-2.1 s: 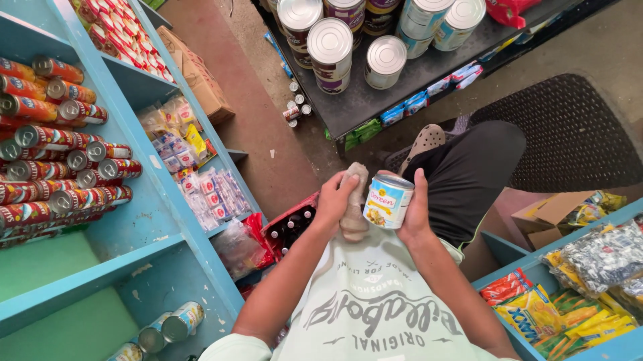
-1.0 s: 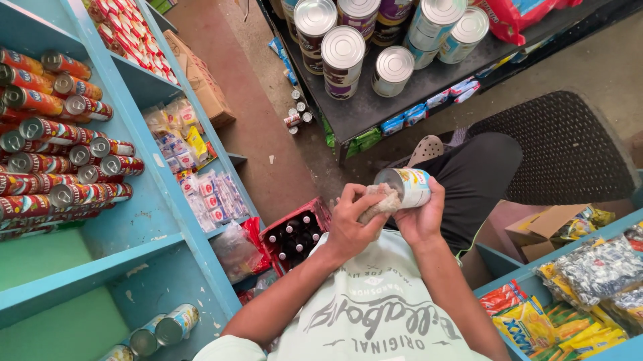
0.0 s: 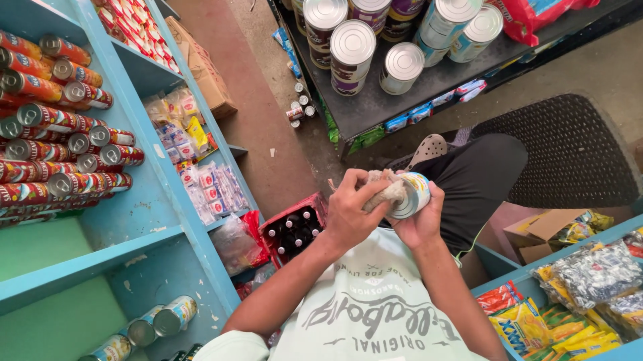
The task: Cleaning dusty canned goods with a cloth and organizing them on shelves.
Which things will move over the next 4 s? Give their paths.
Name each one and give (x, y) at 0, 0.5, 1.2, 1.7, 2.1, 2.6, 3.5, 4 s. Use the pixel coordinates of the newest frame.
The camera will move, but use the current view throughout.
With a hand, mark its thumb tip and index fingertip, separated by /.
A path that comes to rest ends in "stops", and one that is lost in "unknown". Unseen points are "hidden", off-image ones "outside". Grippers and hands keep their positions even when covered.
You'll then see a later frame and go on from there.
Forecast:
blue and white Doreen milk can: (410, 195) (411, 196) (410, 188) (408, 197) (412, 188) (380, 209) (394, 203) (399, 204)
beige cleaning cloth: (386, 193) (384, 208) (360, 197) (370, 208) (357, 227) (365, 239) (370, 195) (379, 203)
left hand: (388, 198)/(388, 186) (389, 220)/(389, 207) (370, 205)/(363, 190) (380, 202)/(379, 187) (366, 207)/(373, 201) (349, 191)/(364, 193) (382, 209)/(375, 191) (380, 215)/(377, 200)
right hand: (435, 180)/(402, 170) (438, 184)/(404, 169) (440, 179)/(412, 176) (435, 185)/(407, 171) (442, 180)/(417, 170) (377, 232)/(415, 165) (371, 223)/(394, 182) (376, 224)/(396, 185)

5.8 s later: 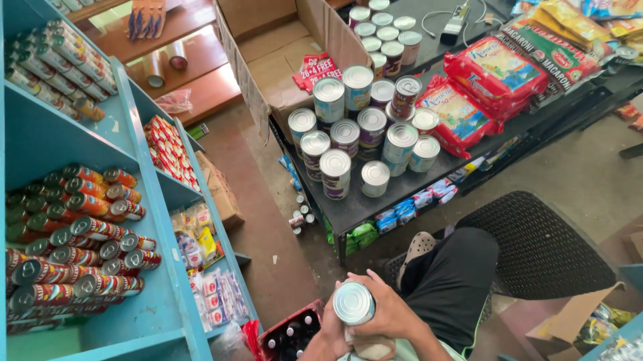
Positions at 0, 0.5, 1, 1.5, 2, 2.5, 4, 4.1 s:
blue and white Doreen milk can: (355, 304) (354, 298) (359, 301) (367, 296) (379, 279) (376, 292) (364, 300) (365, 300)
beige cleaning cloth: (370, 346) (365, 342) (361, 339) (356, 326) (358, 316) (353, 323) (357, 335) (357, 336)
right hand: (355, 333)/(349, 282) (354, 328)/(349, 283) (359, 328)/(354, 282) (364, 324)/(365, 271) (372, 301)/(386, 260) (376, 318)/(379, 269) (367, 329)/(357, 279) (367, 329)/(358, 279)

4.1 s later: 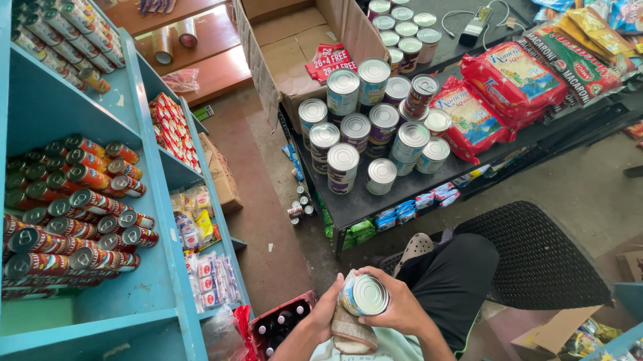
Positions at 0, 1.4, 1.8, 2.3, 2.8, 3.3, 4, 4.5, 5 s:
blue and white Doreen milk can: (364, 295) (361, 294) (367, 300) (369, 296) (346, 284) (300, 253) (256, 335) outside outside
beige cleaning cloth: (352, 329) (347, 332) (350, 336) (348, 329) (342, 328) (286, 317) outside outside hidden
left hand: (339, 275)/(362, 283) (341, 280)/(362, 291) (349, 285)/(372, 294) (348, 283)/(369, 289) (321, 278)/(346, 278) (258, 291)/(268, 265) outside outside unknown
right hand: (363, 323)/(358, 273) (357, 321)/(360, 263) (367, 324)/(368, 272) (370, 321)/(374, 273) (345, 312)/(340, 261) (307, 282)/(283, 239) (265, 338)/(230, 332) outside unknown

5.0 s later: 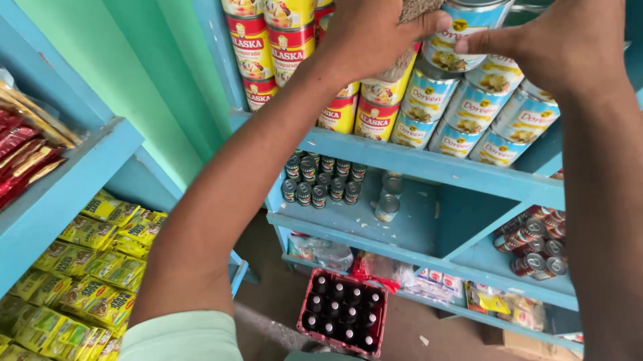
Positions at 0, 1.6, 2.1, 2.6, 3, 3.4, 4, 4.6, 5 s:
blue and white Doreen milk can: (464, 30) (450, 46) (450, 46) hidden hidden hidden hidden hidden hidden
beige cleaning cloth: (404, 35) (329, 163) (311, 258) (304, 291) (357, 355) (388, 357) outside outside outside
left hand: (444, 19)/outside (344, 176)/(330, 133) unknown
right hand: (468, 34)/outside (459, 63)/outside (362, 320)/(365, 309) outside outside outside outside outside outside

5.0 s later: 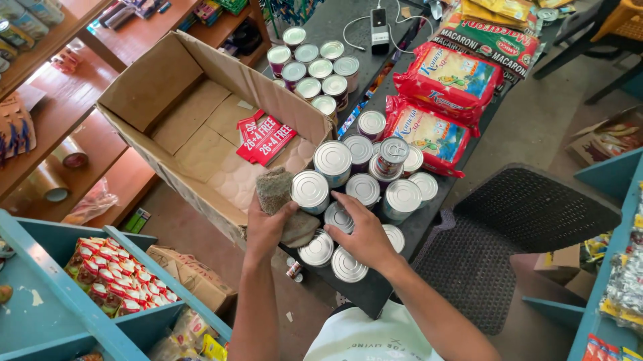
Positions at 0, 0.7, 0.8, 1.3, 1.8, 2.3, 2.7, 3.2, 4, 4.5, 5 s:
beige cleaning cloth: (283, 204) (286, 212) (284, 221) (431, 282) (503, 304) (492, 313) (535, 316) (532, 295) (582, 320) (505, 317) (564, 337)
blue and white Doreen milk can: (310, 192) (316, 200) (319, 205) (455, 276) (507, 314) (496, 304) (505, 304) (522, 307) (560, 319) (554, 317) (553, 312)
left hand: (304, 202)/(283, 181) (321, 223)/(289, 196) (318, 234)/(282, 202) (457, 312)/(439, 254) (508, 314)/(502, 287) (490, 328)/(489, 310) (543, 336)/(535, 321) (535, 308)/(525, 291) (584, 334)/(574, 326) (524, 308)/(507, 292) (567, 351)/(565, 339)
right hand: (326, 229)/(333, 191) (323, 237)/(336, 191) (327, 246)/(341, 194) (430, 308)/(442, 247) (485, 332)/(487, 282) (482, 326)/(483, 281) (493, 315)/(486, 284) (507, 326)/(501, 280) (531, 330)/(530, 292) (532, 342)/(539, 290) (526, 319)/(546, 287)

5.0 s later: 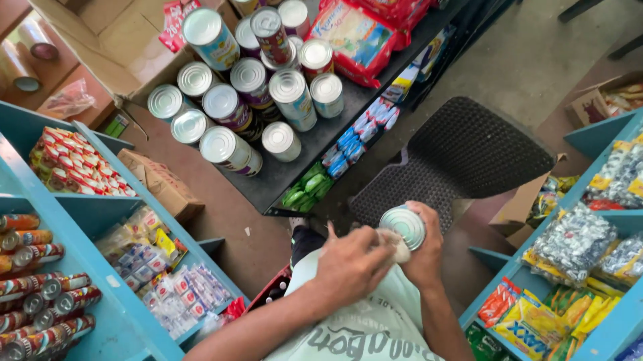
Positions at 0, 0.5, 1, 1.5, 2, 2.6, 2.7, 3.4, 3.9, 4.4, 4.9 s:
beige cleaning cloth: (392, 246) (398, 223) (401, 248) (401, 236) (391, 221) (391, 244) (392, 244) (396, 226) (391, 251) (390, 252) (390, 236)
blue and white Doreen milk can: (402, 229) (400, 240) (404, 232) (396, 236) (393, 238) (392, 232) (393, 231) (395, 238) (394, 235) (389, 234) (383, 243)
left hand: (391, 257)/(391, 247) (397, 234)/(394, 225) (397, 261)/(396, 247) (396, 249)/(394, 237) (389, 233)/(388, 217) (388, 255)/(383, 245) (391, 255)/(386, 245) (393, 236)/(388, 224) (384, 258)/(389, 247) (386, 260)/(392, 247) (389, 245)/(391, 229)
right hand: (388, 236)/(410, 207) (374, 245)/(396, 216) (392, 239)/(409, 213) (380, 247)/(387, 218) (381, 253)/(395, 215) (386, 249)/(399, 214) (387, 247)/(397, 213) (378, 253)/(397, 216) (383, 254)/(400, 218) (380, 254)/(391, 217) (374, 259)/(381, 221)

